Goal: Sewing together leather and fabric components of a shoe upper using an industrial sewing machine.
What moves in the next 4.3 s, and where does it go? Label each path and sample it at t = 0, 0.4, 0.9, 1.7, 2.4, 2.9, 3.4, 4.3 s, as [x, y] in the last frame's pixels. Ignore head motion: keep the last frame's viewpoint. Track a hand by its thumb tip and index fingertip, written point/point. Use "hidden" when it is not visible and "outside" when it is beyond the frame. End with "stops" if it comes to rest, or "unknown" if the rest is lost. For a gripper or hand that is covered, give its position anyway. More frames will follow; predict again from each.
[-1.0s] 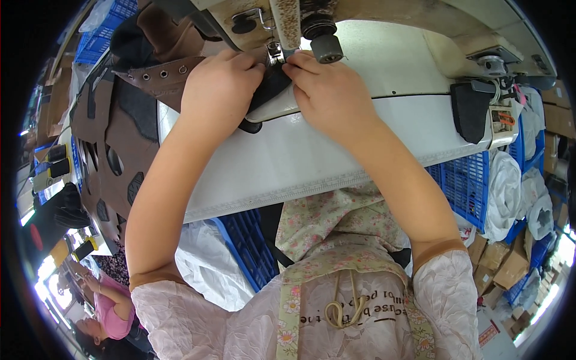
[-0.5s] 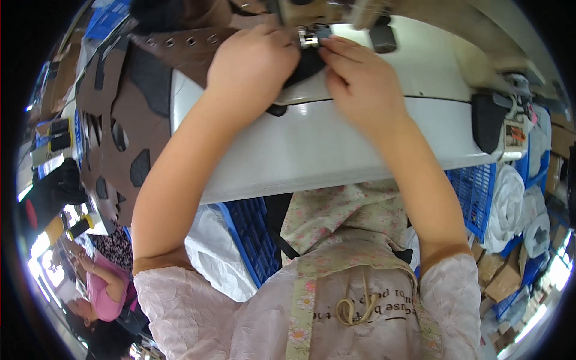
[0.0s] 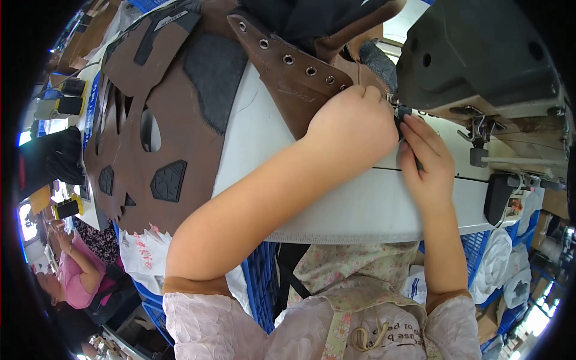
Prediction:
brown leather shoe upper with black lining and strap: [315, 67] [311, 70] [307, 71] [317, 58] [319, 70] [327, 82] [299, 58] [309, 60]
left hand: [362, 134]/[365, 126] [367, 130]/[368, 122] [361, 135]/[362, 131] [344, 134]/[368, 111] [266, 99]/[328, 81] [290, 106]/[317, 91] [231, 107]/[220, 48] [225, 78]/[269, 29]
right hand: [408, 145]/[406, 128] [408, 145]/[405, 128] [405, 149]/[402, 131] [375, 161]/[374, 137] [369, 160]/[372, 137] [365, 161]/[372, 141] [365, 157]/[366, 135] [363, 159]/[368, 135]

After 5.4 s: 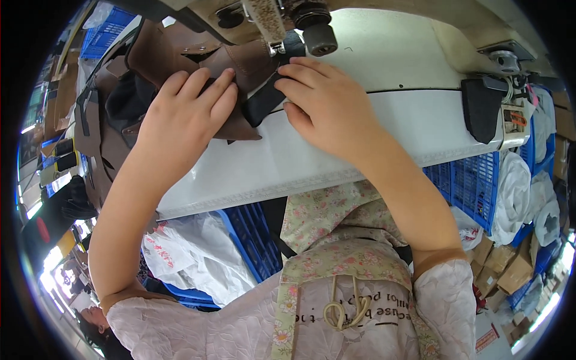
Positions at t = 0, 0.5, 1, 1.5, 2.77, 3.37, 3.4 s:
left hand: [201, 117]/[226, 82] [207, 115]/[227, 82] [203, 117]/[229, 82] [204, 118]/[239, 79] [216, 112]/[243, 79] [231, 104]/[240, 84] [234, 104]/[240, 84]
right hand: [293, 104]/[288, 88] [295, 103]/[288, 86] [295, 106]/[283, 86] [297, 109]/[287, 85] [299, 108]/[287, 76] stops

